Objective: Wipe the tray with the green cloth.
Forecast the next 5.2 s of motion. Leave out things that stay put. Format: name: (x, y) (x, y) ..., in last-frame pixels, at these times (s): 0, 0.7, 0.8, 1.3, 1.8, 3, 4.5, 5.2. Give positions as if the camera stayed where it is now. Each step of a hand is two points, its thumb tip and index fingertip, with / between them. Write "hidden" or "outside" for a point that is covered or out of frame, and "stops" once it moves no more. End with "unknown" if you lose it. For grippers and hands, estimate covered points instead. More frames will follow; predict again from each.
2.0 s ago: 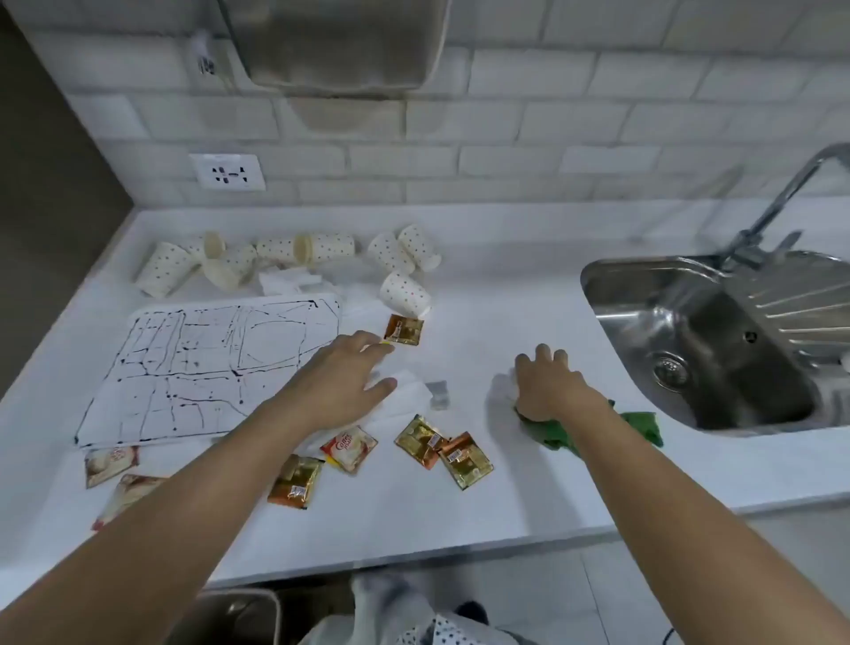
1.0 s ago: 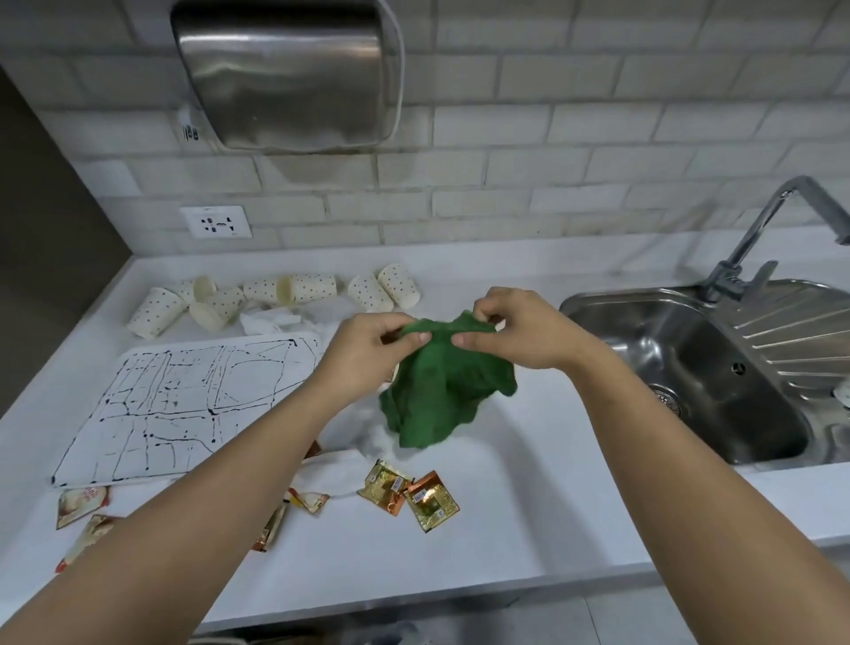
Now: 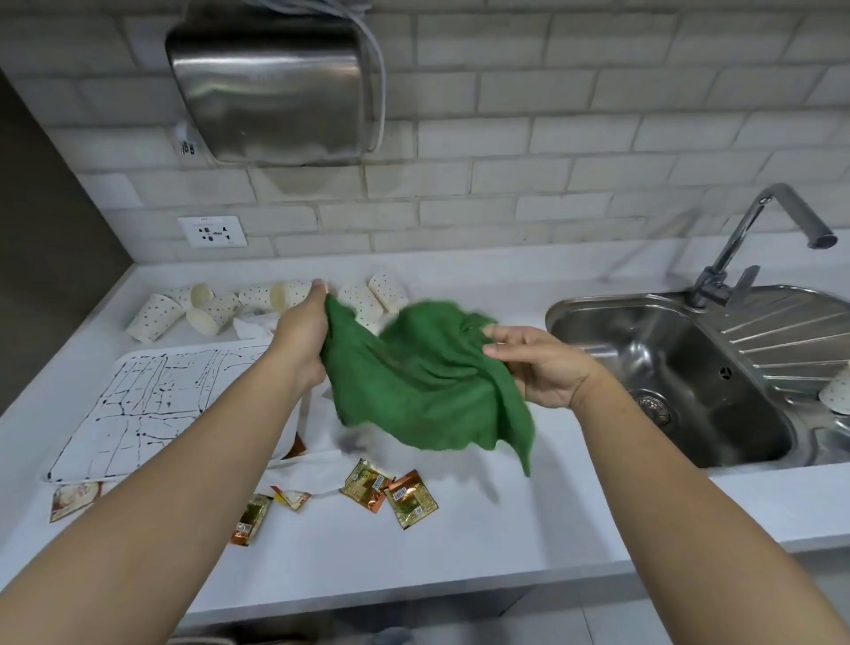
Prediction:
green cloth: (425, 379) (418, 384) (420, 369) (378, 367) (360, 399) (317, 419) (692, 346) (537, 324)
white rectangular tray: (179, 408) (179, 408) (179, 408) (179, 408) (204, 405) (209, 407) (502, 368) (502, 394)
left hand: (324, 278)/(349, 298) (344, 369)/(320, 378) (351, 343)/(319, 367) (392, 330)/(404, 326) (174, 339)/(161, 342) (109, 388)/(82, 418) (397, 340)/(407, 354) (405, 379)/(398, 369)
right hand: (480, 353)/(457, 345) (517, 331)/(533, 350) (502, 316)/(523, 331) (406, 337)/(392, 315) (348, 354)/(349, 347) (307, 385)/(307, 391) (710, 324)/(708, 312) (547, 287)/(522, 301)

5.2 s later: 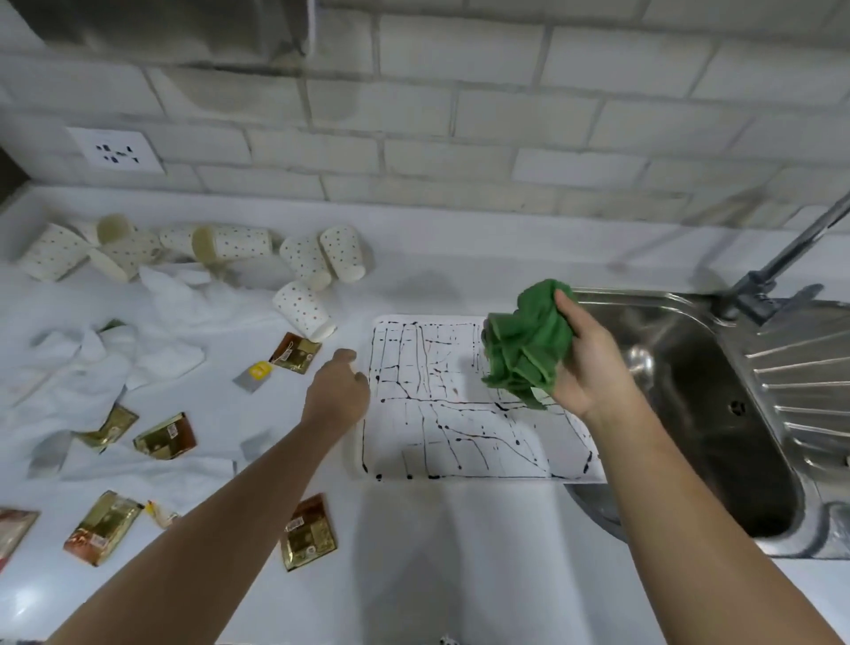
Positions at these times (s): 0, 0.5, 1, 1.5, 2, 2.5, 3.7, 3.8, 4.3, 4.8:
green cloth: (527, 343) (431, 346) (414, 339) (410, 352) (404, 366) (404, 354) (390, 473) (388, 471) (381, 472) (415, 501)
white rectangular tray: (478, 399) (502, 399) (500, 397) (500, 400) (504, 403) (503, 403) (497, 408) (494, 409) (493, 412) (489, 413)
left hand: (353, 373)/(352, 355) (374, 363)/(376, 335) (378, 370)/(379, 330) (375, 374)/(381, 330) (370, 380)/(376, 333) (384, 335)/(383, 331) (374, 326)/(377, 329) (377, 327)/(376, 328) (374, 381)/(365, 359) (367, 379)/(363, 363)
right hand: (552, 295)/(515, 305) (413, 327)/(422, 316) (410, 335)/(404, 326) (404, 353)/(386, 347) (402, 360)/(386, 358) (401, 349)/(387, 346) (386, 467)/(372, 458) (383, 459)/(367, 451) (373, 463)/(370, 459) (422, 499)/(403, 490)

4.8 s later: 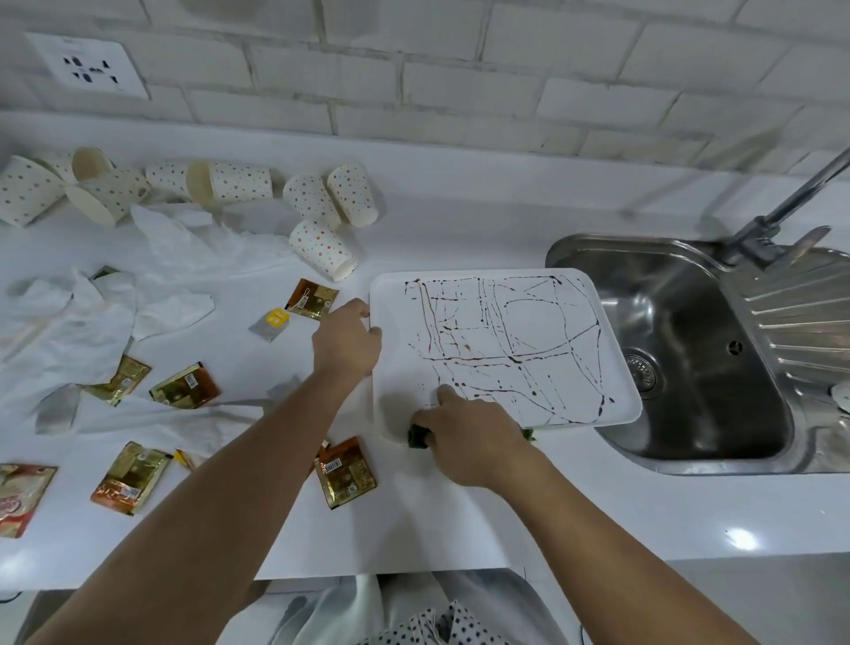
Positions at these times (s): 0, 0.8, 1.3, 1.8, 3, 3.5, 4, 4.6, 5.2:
green cloth: (432, 435) (516, 442) (460, 402) (404, 320) (438, 295) (476, 295) (524, 294) (578, 299) (580, 302)
white rectangular tray: (498, 350) (494, 361) (496, 360) (497, 362) (499, 363) (492, 365) (494, 365) (487, 369) (483, 370)
left hand: (372, 325)/(366, 310) (371, 328)/(367, 312) (370, 338)/(368, 332) (369, 338)/(359, 323) (370, 347)/(368, 311) (369, 351)/(364, 311) (441, 324)/(449, 289) (434, 326)/(453, 299) (462, 312)/(439, 312)
right hand: (438, 432)/(418, 426) (513, 435)/(495, 432) (470, 413)/(462, 387) (412, 320)/(407, 311) (443, 294)/(438, 282) (479, 293)/(479, 285) (520, 300)/(524, 286) (575, 297)/(579, 291) (579, 302)/(582, 296)

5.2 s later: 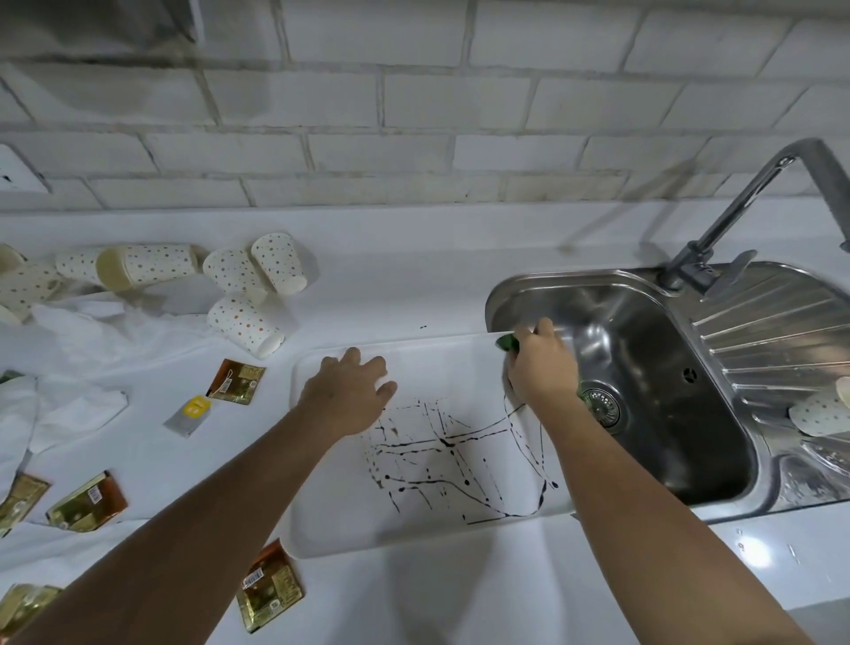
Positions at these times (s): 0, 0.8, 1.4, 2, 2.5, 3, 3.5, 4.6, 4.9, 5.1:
green cloth: (519, 351) (496, 351) (503, 359) (525, 403) (538, 437) (547, 504) (535, 521) (443, 384) (455, 431) (440, 391)
white rectangular tray: (422, 439) (413, 453) (406, 453) (409, 451) (405, 448) (406, 446) (410, 447) (411, 446) (415, 446) (420, 439)
left hand: (391, 380)/(373, 379) (447, 387)/(422, 367) (451, 397)/(419, 372) (453, 400)/(424, 363) (452, 399)/(425, 362) (451, 399)/(425, 364) (454, 397)/(426, 366) (319, 427)/(329, 386) (321, 428)/(330, 386) (328, 427)/(335, 385)
right hand: (518, 352)/(521, 344) (499, 353)/(497, 342) (512, 365)/(503, 350) (537, 407)/(530, 398) (545, 438)/(543, 431) (549, 501)/(532, 491) (548, 509)/(518, 520) (457, 393)/(452, 372) (470, 441)/(461, 432) (455, 413)/(444, 392)

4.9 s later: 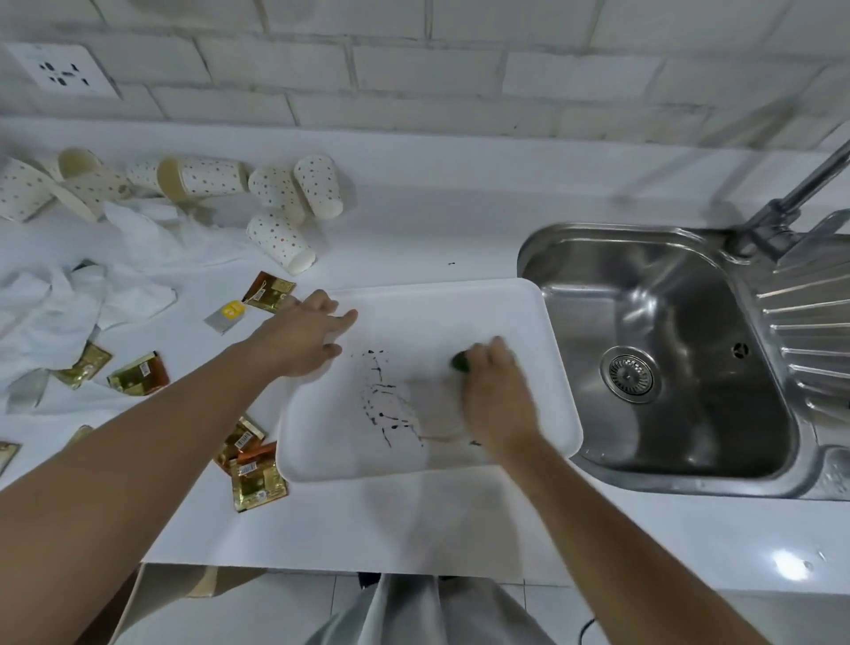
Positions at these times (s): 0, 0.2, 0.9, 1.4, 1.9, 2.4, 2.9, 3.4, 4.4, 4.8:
green cloth: (466, 364) (458, 325) (361, 376) (397, 294) (379, 380) (347, 425) (389, 388) (502, 447) (474, 427) (489, 366)
left hand: (340, 344)/(353, 308) (346, 344)/(358, 307) (340, 342)/(359, 307) (322, 345)/(341, 284) (314, 340)/(331, 296) (296, 322)/(324, 299) (330, 389)/(344, 356) (375, 406)/(341, 349) (377, 409)/(345, 352) (377, 412)/(348, 350)
right hand: (479, 375)/(472, 367) (469, 348)/(461, 327) (374, 386)/(363, 374) (402, 310)/(400, 293) (404, 380)/(372, 373) (376, 416)/(336, 423) (415, 398)/(382, 391) (527, 443)/(488, 452) (495, 442)/(479, 430) (505, 390)/(491, 368)

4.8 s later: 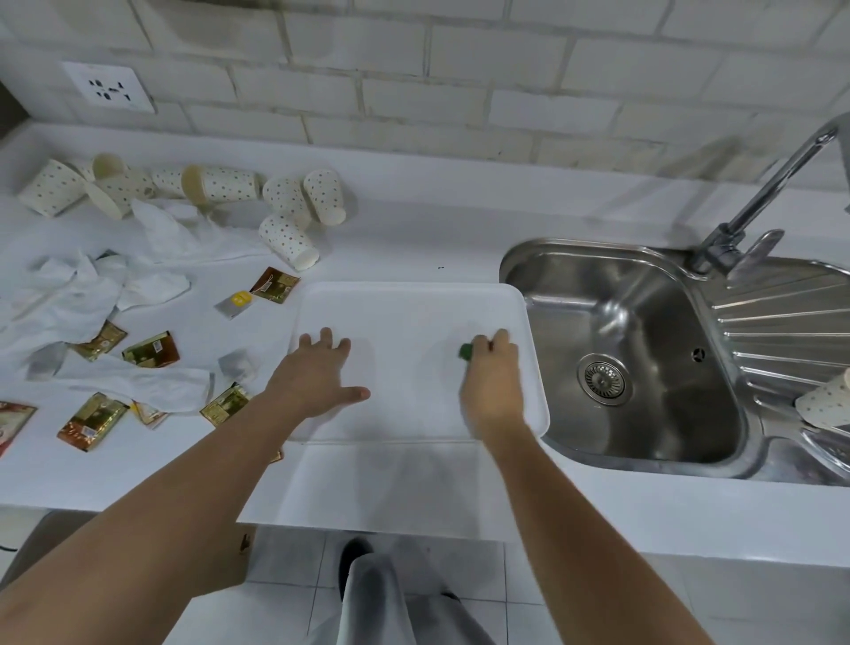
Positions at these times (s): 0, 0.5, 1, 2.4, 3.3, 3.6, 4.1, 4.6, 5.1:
green cloth: (470, 354) (487, 346) (385, 302) (510, 393) (480, 323) (414, 318) (338, 353) (292, 269) (347, 174)
white rectangular tray: (414, 359) (416, 358) (414, 357) (405, 361) (435, 342) (423, 299) (426, 291) (414, 276) (461, 303)
left hand: (368, 391)/(344, 337) (367, 390)/(346, 335) (366, 389)/(346, 335) (302, 347)/(288, 328) (308, 280)/(329, 310) (283, 237)/(312, 259) (271, 214)/(301, 246) (256, 164)/(318, 208) (301, 211)/(292, 267)
right hand: (484, 374)/(473, 356) (494, 366)/(492, 349) (404, 319)/(391, 300) (515, 358)/(512, 351) (484, 341)/(487, 326) (426, 340)/(413, 316) (349, 350)/(323, 341) (293, 274)/(281, 251) (352, 175)/(366, 161)

